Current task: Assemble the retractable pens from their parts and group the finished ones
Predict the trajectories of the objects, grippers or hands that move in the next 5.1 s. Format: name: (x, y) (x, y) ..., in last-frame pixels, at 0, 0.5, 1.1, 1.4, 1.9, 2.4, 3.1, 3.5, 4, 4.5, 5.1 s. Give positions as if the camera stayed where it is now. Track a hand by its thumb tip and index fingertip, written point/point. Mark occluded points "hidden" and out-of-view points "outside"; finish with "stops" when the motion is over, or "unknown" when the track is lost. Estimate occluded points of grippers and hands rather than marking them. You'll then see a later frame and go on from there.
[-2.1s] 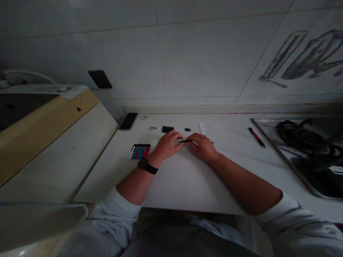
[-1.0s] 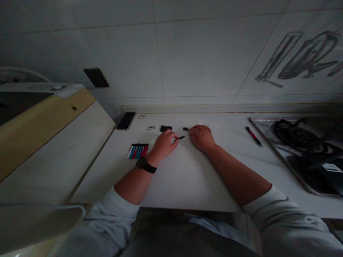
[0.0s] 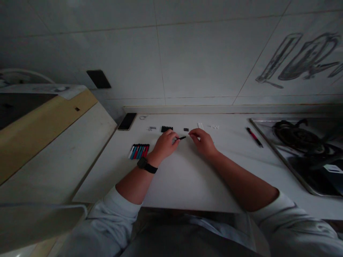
thin pen refill: hidden hidden hidden hidden hidden hidden (204, 135) (204, 136) (203, 136) (197, 135) (193, 140)
right hand: (191, 135)/(189, 135) (190, 135)/(192, 135) (190, 136)/(191, 135) (190, 136)/(190, 136) (186, 140)/(186, 139) (211, 127)/(209, 126) (208, 132)/(205, 132) (209, 136)/(206, 136) (206, 140)/(205, 140) (198, 135)/(196, 135) (193, 141)/(190, 142)

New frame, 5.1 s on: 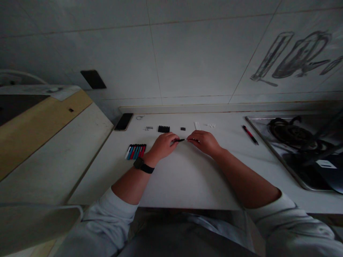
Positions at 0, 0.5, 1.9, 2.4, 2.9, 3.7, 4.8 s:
blue pen barrel: hidden hidden (196, 135) (192, 140) stops
right hand: (190, 140)/(187, 142) (187, 142)/(184, 140) (196, 135)/(193, 136) (191, 140)/(189, 140) stops

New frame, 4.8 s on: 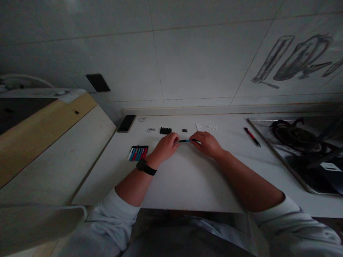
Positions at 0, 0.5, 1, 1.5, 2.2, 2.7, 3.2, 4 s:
black pen grip section: (181, 141) (182, 141) (181, 141) (181, 143) (181, 137) (198, 142) (199, 143) (216, 137)
blue pen barrel: (192, 141) (193, 141) (192, 142) (192, 142) (190, 135) (201, 131) (201, 131) (217, 124)
left hand: (180, 143)/(179, 142) (180, 143)/(179, 141) (180, 142)/(179, 143) (181, 143)/(181, 143) (178, 139)/(179, 141) (183, 145)/(183, 148) (184, 146)/(183, 150) (184, 148)/(182, 151)
right hand: (191, 142)/(190, 141) (192, 141)/(190, 141) (191, 142)/(190, 142) (191, 142)/(189, 142) (192, 137)/(193, 134) (202, 127)/(204, 121) (201, 127)/(203, 122) (217, 119)/(219, 113)

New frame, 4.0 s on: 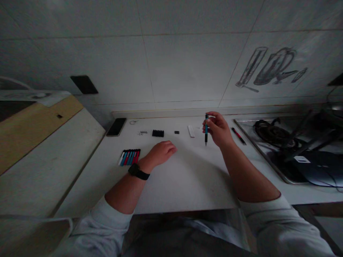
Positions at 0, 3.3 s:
blue pen barrel: (206, 125) (233, 133)
right hand: (206, 120)/(208, 115) (237, 136)/(238, 137)

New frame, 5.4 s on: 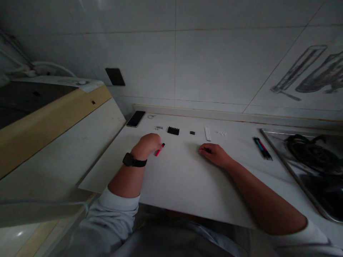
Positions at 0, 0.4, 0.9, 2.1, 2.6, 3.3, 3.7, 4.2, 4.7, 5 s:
red pen barrel: (159, 150) (179, 150) (191, 140) (191, 135) (192, 137) (198, 142) (198, 142) (200, 142) (204, 139) (203, 139)
small white click mechanism part: hidden hidden hidden (225, 131) (230, 131) (204, 136) (202, 138) hidden hidden hidden
right hand: (200, 151)/(200, 154) (199, 152)/(198, 152) (196, 145)/(193, 144) (227, 134)/(227, 132) (232, 129)/(232, 129) (205, 135)/(205, 137) (202, 137)/(201, 139) (201, 140)/(200, 140) (206, 135)/(206, 136) (207, 134)/(205, 134)

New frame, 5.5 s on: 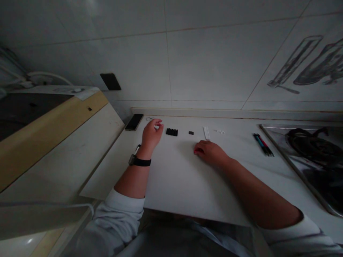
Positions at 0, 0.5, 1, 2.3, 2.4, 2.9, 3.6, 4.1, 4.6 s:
silver pen tip: hidden hidden hidden (181, 138) (184, 138) (187, 140) (188, 141) (186, 140) (186, 139)
left hand: (162, 126)/(162, 122) (156, 135)/(157, 130) (167, 139)/(167, 139) (180, 139)/(182, 138) (183, 139)/(185, 138) (187, 141)/(186, 141) (188, 141)/(187, 145) (186, 140)/(186, 141) (185, 140)/(185, 141)
right hand: (196, 152)/(196, 152) (194, 152)/(195, 151) (196, 144)/(194, 144) (194, 136)/(191, 135) (196, 138)/(193, 136) (194, 143)/(195, 140) stops

